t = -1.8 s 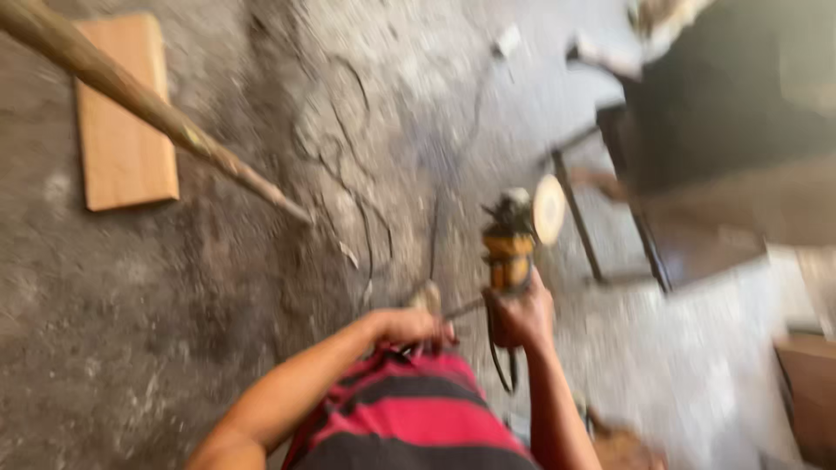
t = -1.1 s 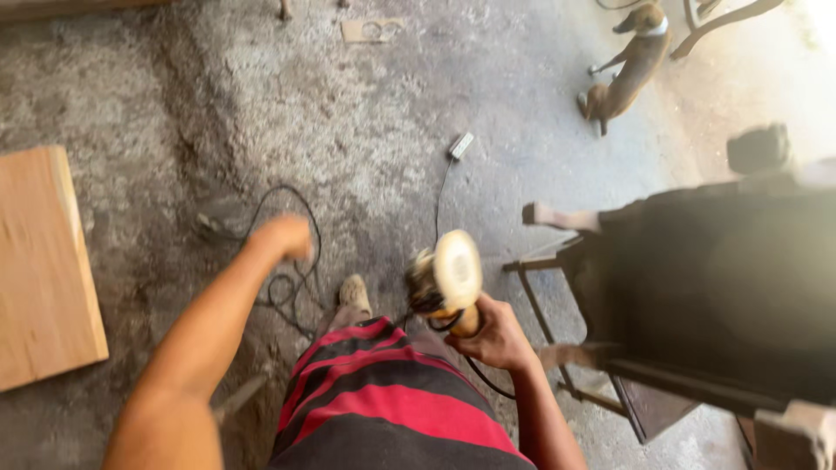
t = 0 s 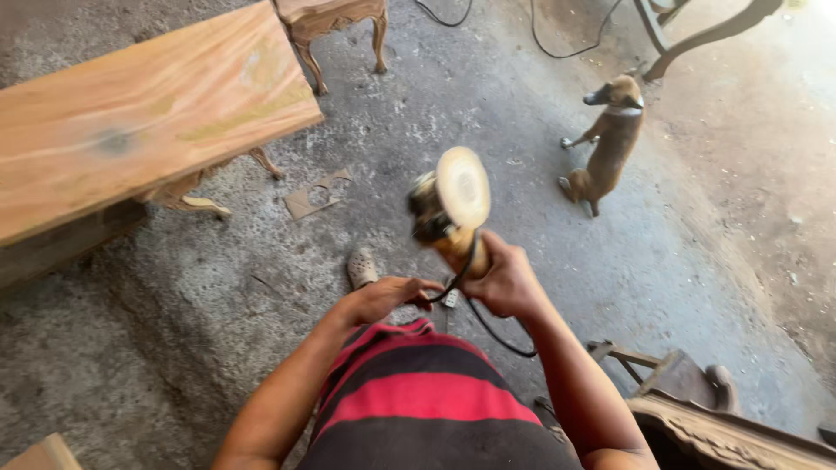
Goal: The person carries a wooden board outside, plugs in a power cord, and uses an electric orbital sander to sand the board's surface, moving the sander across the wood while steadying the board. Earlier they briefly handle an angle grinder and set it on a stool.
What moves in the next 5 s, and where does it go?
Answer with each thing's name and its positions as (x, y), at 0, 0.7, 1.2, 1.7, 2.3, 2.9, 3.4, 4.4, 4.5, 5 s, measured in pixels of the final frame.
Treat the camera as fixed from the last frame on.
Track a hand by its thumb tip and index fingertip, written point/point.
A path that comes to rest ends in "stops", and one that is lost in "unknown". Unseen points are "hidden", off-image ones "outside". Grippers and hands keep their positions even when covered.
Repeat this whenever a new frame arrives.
yellow angle grinder: (452, 235) (450, 69) outside outside outside outside outside stops
black grinder power cord: (451, 290) (376, 140) (433, 72) (408, 154) (428, 118) (324, 108) (387, 106) (407, 129) stops
black power cord with white plug: (555, 55) (555, 55) (555, 55) (555, 55) (555, 55) (555, 55) (555, 55) (481, 70) (474, 73) (439, 38)
left hand: (418, 275)/(438, 285) (415, 62)/(424, 50) (445, 93)/(465, 66) (379, 110)/(377, 112) (390, 76)/(386, 86) (324, 30)/(329, 43) (373, 38)/(372, 53) (442, 87)/(439, 89) (439, 78)/(434, 76) (434, 47)/(433, 55)
right hand: (458, 278)/(462, 246) (455, 118)/(467, 81) outside outside outside outside outside (472, 74)/(475, 76) (465, 76)/(467, 82) (459, 35)/(455, 54)

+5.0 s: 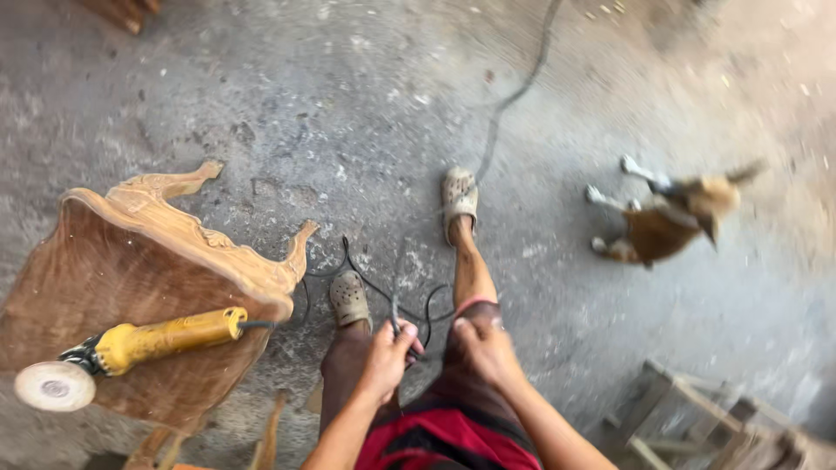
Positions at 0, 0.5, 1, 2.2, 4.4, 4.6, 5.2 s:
yellow angle grinder: (131, 346) (131, 346) hidden hidden hidden hidden (486, 359)
black grinder power cord: (372, 285) (372, 285) (372, 285) (372, 285) (472, 356) (490, 355) (484, 333)
black power cord with white plug: (411, 294) (410, 461) outside (484, 415) (532, 323) stops
white power strip: (505, 401) (505, 401) (505, 401) (504, 398) (534, 327) stops
left hand: (415, 325)/(417, 331) (396, 454)/(397, 454) outside (452, 449)/(444, 440) unknown
right hand: (451, 317)/(453, 330) (503, 418)/(498, 413) outside (502, 405)/(523, 404) (540, 436)/(543, 438) (572, 405)/(568, 399) (536, 347)/(532, 354)

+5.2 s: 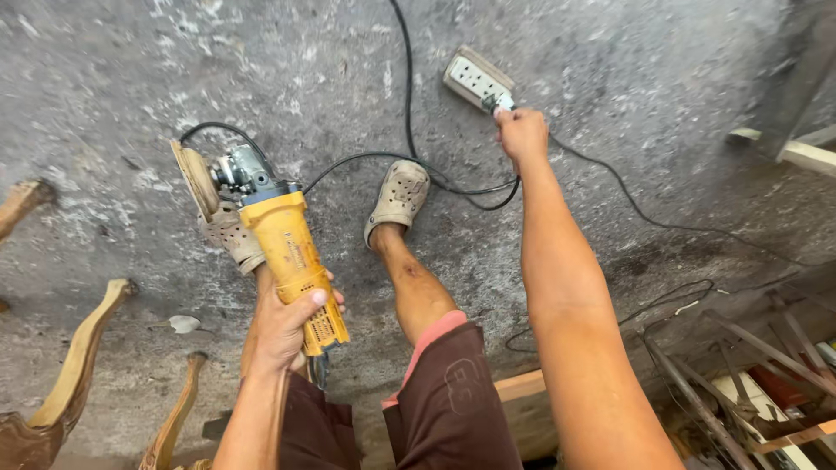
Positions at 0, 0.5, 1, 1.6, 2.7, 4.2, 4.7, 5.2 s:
yellow angle grinder: (281, 235) (318, 257) (316, 243) (329, 233) (334, 218) (333, 207) stops
black grinder power cord: (359, 157) (341, 169) (346, 170) (358, 163) (375, 159) (375, 151) stops
white power strip: (478, 82) (478, 82) (478, 82) (478, 82) (480, 71) (477, 69) (473, 69) (483, 64)
left hand: (325, 293)/(323, 274) (356, 304)/(343, 287) (353, 289)/(338, 270) (361, 283)/(348, 260) (364, 268)/(350, 246) (364, 258)/(348, 237) stops
right hand: (497, 109)/(500, 125) (487, 88)/(495, 91) (489, 81)/(497, 90) (498, 91)/(495, 106) (512, 82)/(514, 78) (505, 76)/(507, 96) (503, 66)/(510, 81) (515, 81)/(526, 92)

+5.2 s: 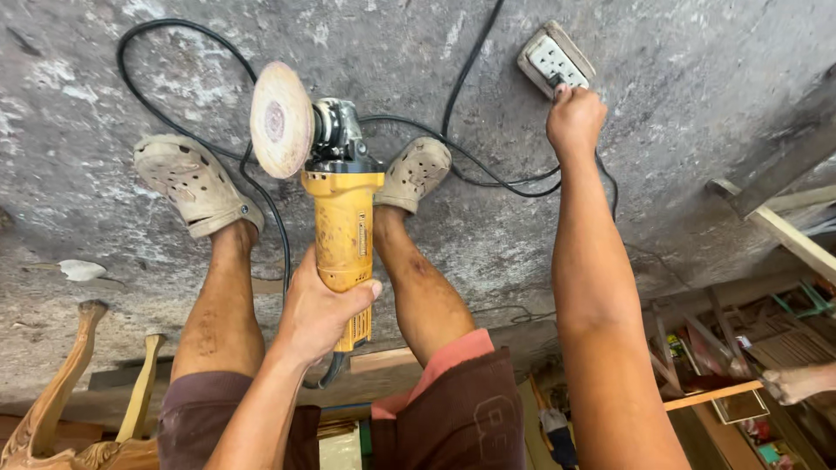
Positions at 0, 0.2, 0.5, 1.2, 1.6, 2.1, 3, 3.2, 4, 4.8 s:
yellow angle grinder: (342, 209) (342, 208) (352, 208) (355, 212) outside hidden hidden hidden outside outside
black grinder power cord: (379, 117) (375, 119) (378, 119) (382, 113) (21, 126) stops
left hand: (375, 288)/(354, 251) (374, 286)/(354, 250) (382, 288)/(361, 247) (378, 295)/(366, 251) outside outside unknown
right hand: (564, 84)/(569, 98) (569, 82)/(572, 94) (574, 77)/(576, 89) (553, 71)/(590, 70) outside unknown

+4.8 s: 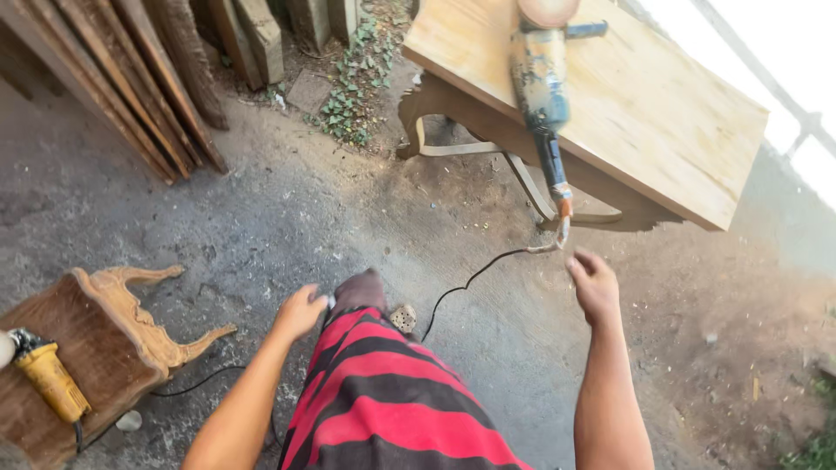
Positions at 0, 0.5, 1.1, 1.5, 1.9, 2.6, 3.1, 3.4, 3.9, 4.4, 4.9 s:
large grey-green electric sander: (541, 81) (547, 100) (525, 105) (606, 118) (565, 146) (520, 96) (475, 83) (536, 118) (463, 79) (475, 75) (538, 107)
left hand: (334, 294)/(321, 279) (624, 53)/(647, 2) (587, 35)/(592, 33) (603, 69)/(607, 51) (494, 140)/(488, 123) (455, 125)/(457, 116) (406, 106)/(401, 102) (478, 149)/(475, 149) (407, 97)/(404, 100) (424, 102)/(420, 105) (478, 132)/(473, 134)
right hand: (569, 264)/(575, 252) (530, 180)/(539, 186) (515, 187)/(522, 182) (563, 211)/(561, 208) (544, 240)/(554, 229) (523, 215)/(537, 189) (494, 167)/(517, 148) (553, 220)/(568, 205) (490, 160)/(504, 149) (503, 159)/(518, 147) (547, 208)/(565, 199)

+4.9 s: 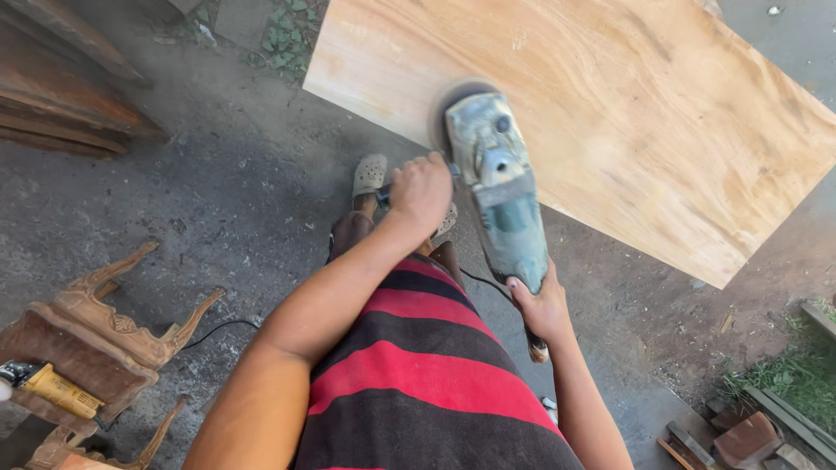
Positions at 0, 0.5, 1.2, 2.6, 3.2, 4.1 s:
large grey-green electric sander: (502, 193) (566, 257) (410, 176) (434, 140) (568, 257) (487, 231)
left hand: (436, 172)/(431, 170) (530, 220)/(524, 217) (344, 165)/(339, 160) (359, 138)/(360, 141) (520, 227)/(512, 226) (454, 209)/(442, 191)
right hand: (511, 282)/(541, 254) (533, 328)/(537, 323) (438, 270)/(479, 234) (470, 231)/(505, 190) (557, 334)/(586, 314) (472, 318)/(508, 299)

